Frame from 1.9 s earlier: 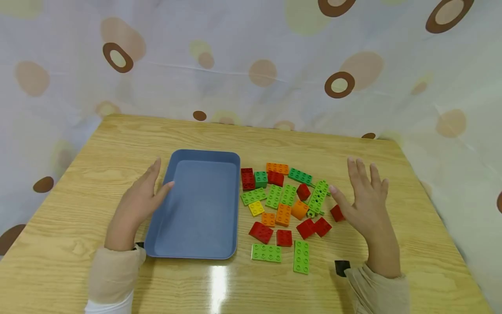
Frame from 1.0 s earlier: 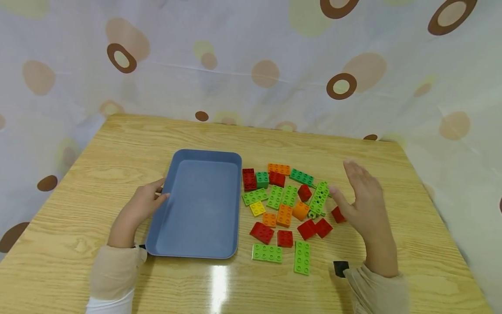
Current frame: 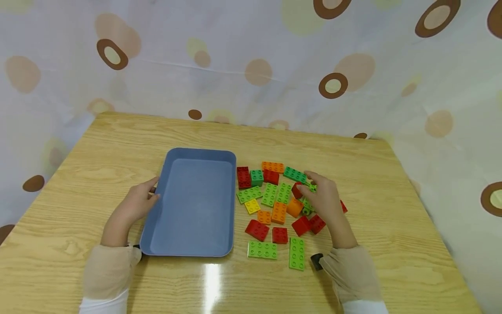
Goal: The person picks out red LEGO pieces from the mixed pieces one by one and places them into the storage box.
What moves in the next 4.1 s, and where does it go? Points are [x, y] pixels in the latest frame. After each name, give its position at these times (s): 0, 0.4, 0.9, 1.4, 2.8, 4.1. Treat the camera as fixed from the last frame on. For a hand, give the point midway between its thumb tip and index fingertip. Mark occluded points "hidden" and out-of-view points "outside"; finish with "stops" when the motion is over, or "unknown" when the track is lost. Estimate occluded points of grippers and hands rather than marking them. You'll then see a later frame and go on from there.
small red brick: [297, 190] [297, 189] [297, 188] [296, 182] [194, 166] [179, 169]
right hand: [304, 178] [301, 182] [301, 183] [301, 176] [201, 164] [186, 165]

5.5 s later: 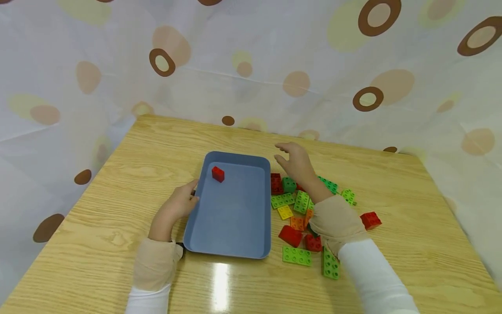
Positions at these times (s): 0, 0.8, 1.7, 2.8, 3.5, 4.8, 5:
red curved brick: hidden [303, 180] [303, 180] [304, 178] [301, 169] [250, 163] [245, 164]
right hand: [279, 152] [303, 179] [301, 181] [305, 176] [302, 168] [253, 163] [248, 165]

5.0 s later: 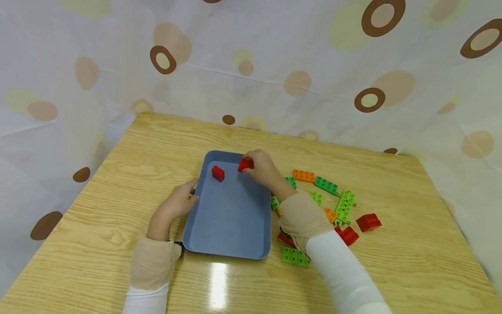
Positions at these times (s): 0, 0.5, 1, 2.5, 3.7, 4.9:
red curved brick: [246, 164] [240, 165] [240, 170] [243, 175] stops
right hand: [249, 164] [244, 166] [245, 170] [274, 158] [277, 174] [280, 174]

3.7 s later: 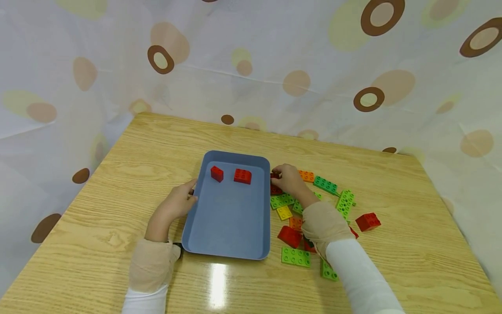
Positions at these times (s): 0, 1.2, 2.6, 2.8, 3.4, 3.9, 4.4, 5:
long red brick: [275, 184] [276, 182] [253, 167] [244, 166] [230, 183] [237, 190] [239, 193] [241, 194]
right hand: [276, 174] [279, 174] [255, 161] [248, 162] [233, 177] [237, 183] [240, 190] [241, 183]

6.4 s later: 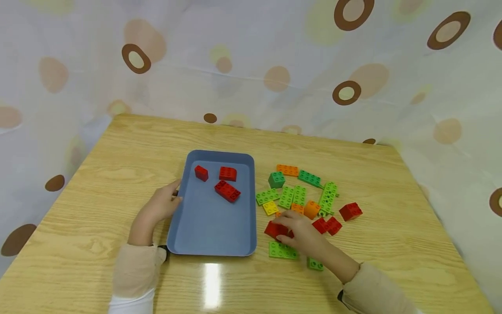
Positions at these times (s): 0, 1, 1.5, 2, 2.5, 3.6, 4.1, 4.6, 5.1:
red six-stud brick: [275, 230] [276, 231] [271, 217] [238, 195] [204, 192] [194, 189] [195, 192] stops
right hand: [279, 227] [278, 229] [273, 215] [242, 196] [209, 191] [201, 189] [201, 191] [204, 182] [254, 177]

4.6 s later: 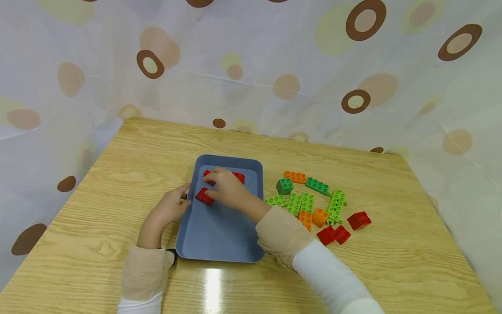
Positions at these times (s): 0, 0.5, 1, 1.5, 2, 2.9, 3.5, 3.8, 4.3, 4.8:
red rectangular brick: [326, 235] [326, 235] [326, 235] [329, 237] [329, 237] [330, 232] [296, 214] [276, 204] [233, 191] [211, 205]
right hand: [213, 186] [263, 183] [312, 212] [324, 231] [325, 231] [327, 225] [294, 209] [276, 199] [238, 187] [215, 203]

